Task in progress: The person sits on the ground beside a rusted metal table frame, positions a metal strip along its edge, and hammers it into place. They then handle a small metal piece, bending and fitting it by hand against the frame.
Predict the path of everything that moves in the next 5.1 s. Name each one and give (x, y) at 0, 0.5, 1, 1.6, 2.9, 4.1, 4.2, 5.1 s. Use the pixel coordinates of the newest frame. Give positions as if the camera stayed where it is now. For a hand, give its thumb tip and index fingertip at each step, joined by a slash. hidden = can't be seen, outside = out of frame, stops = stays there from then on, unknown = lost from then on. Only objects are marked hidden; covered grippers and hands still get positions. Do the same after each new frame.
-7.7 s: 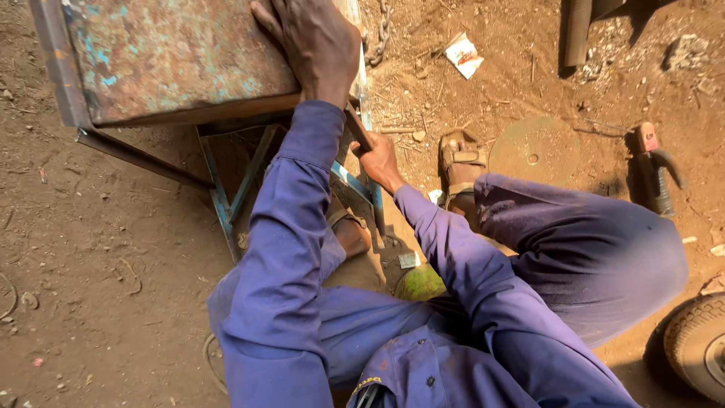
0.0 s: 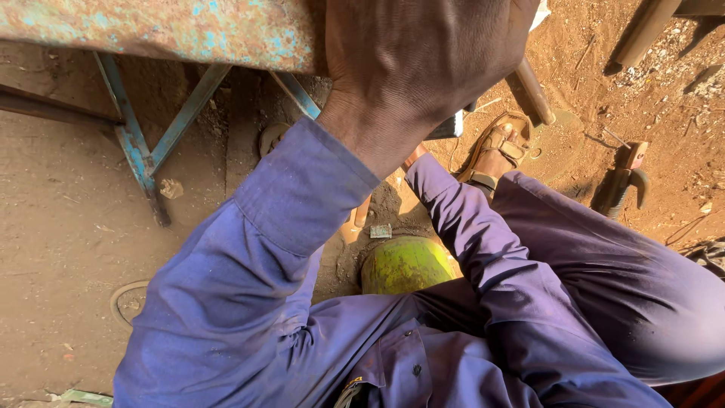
rusted metal table frame with blue paint: (210, 32) (207, 36) (203, 30) (343, 17) (262, 55) (222, 19) (218, 15) outside
right hand: (360, 70)/(342, 76) (366, 74)/(350, 83) (377, 72)/(360, 85) (404, 70)/(384, 85) (398, 97)/(378, 112) (387, 86)/(369, 103) (386, 84)/(369, 101) (351, 71)/(334, 88)

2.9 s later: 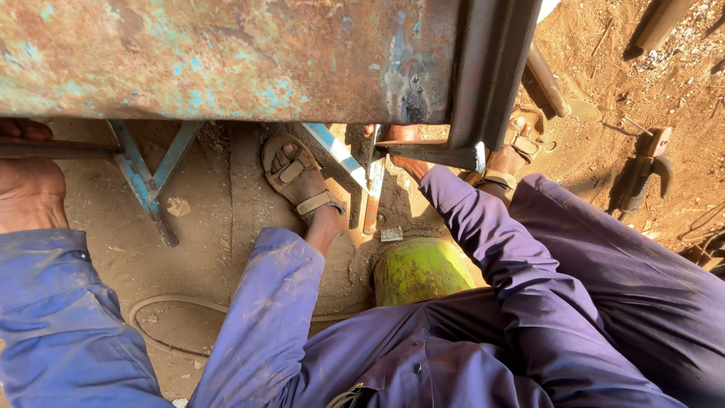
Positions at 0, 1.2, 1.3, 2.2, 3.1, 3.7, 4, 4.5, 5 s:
rusted metal table frame with blue paint: (261, 62) (217, 29) (212, 26) outside outside outside outside outside outside
left hand: outside/(8, 136) outside outside (448, 175)/outside outside outside outside outside outside
right hand: (404, 95)/(384, 112) (392, 85)/(375, 105) (391, 83)/(374, 102) (354, 73)/(338, 91) (361, 70)/(344, 91) (357, 87)/(361, 93) (385, 75)/(365, 83) (364, 76)/(353, 94) (360, 77)/(347, 99)

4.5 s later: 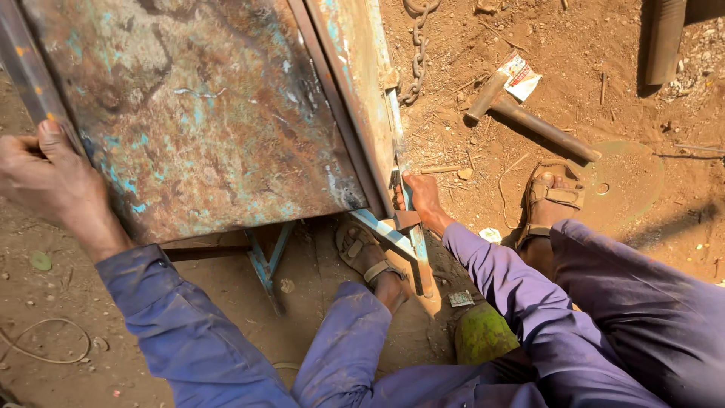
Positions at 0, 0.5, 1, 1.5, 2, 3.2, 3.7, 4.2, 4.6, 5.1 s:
rusted metal table frame with blue paint: (221, 125) (202, 111) (207, 130) (263, 137) (284, 145) (288, 127) (267, 137) (215, 133) (216, 127) (230, 157)
left hand: (55, 139)/(48, 159) (23, 152)/(18, 166) (27, 156)/(25, 164) (74, 168)/(83, 189) (82, 167)/(94, 200) (102, 174)/(110, 193) (107, 180)/(111, 191) (370, 214)/(314, 134) (371, 199)/(340, 128) (363, 186)/(329, 125)
right hand: (404, 171)/(398, 186) (400, 173)/(394, 191) (406, 172)/(400, 190) (423, 172)/(421, 185) (433, 182)/(430, 195) (401, 217)/(408, 224) (412, 210)/(416, 211) (390, 204)/(394, 202) (384, 204)/(391, 203) (392, 208)/(390, 194)

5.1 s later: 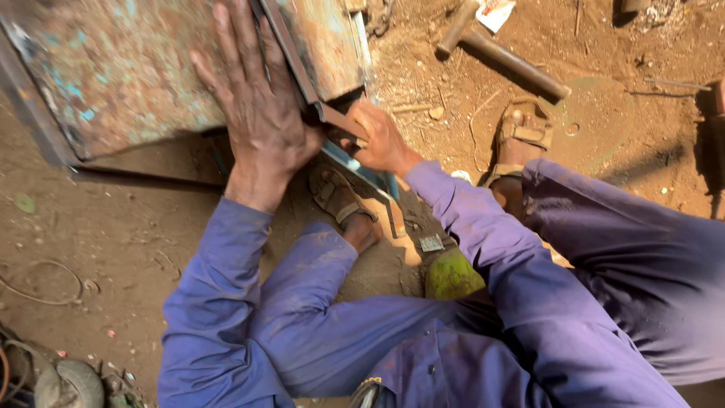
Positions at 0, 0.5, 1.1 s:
rusted metal table frame with blue paint: (176, 68) (198, 105) (193, 108)
left hand: (315, 106)/(264, 24) (302, 114)/(277, 49) (320, 100)/(291, 25)
right hand: (355, 142)/(352, 126) (378, 112)/(371, 128) (373, 87)/(366, 100)

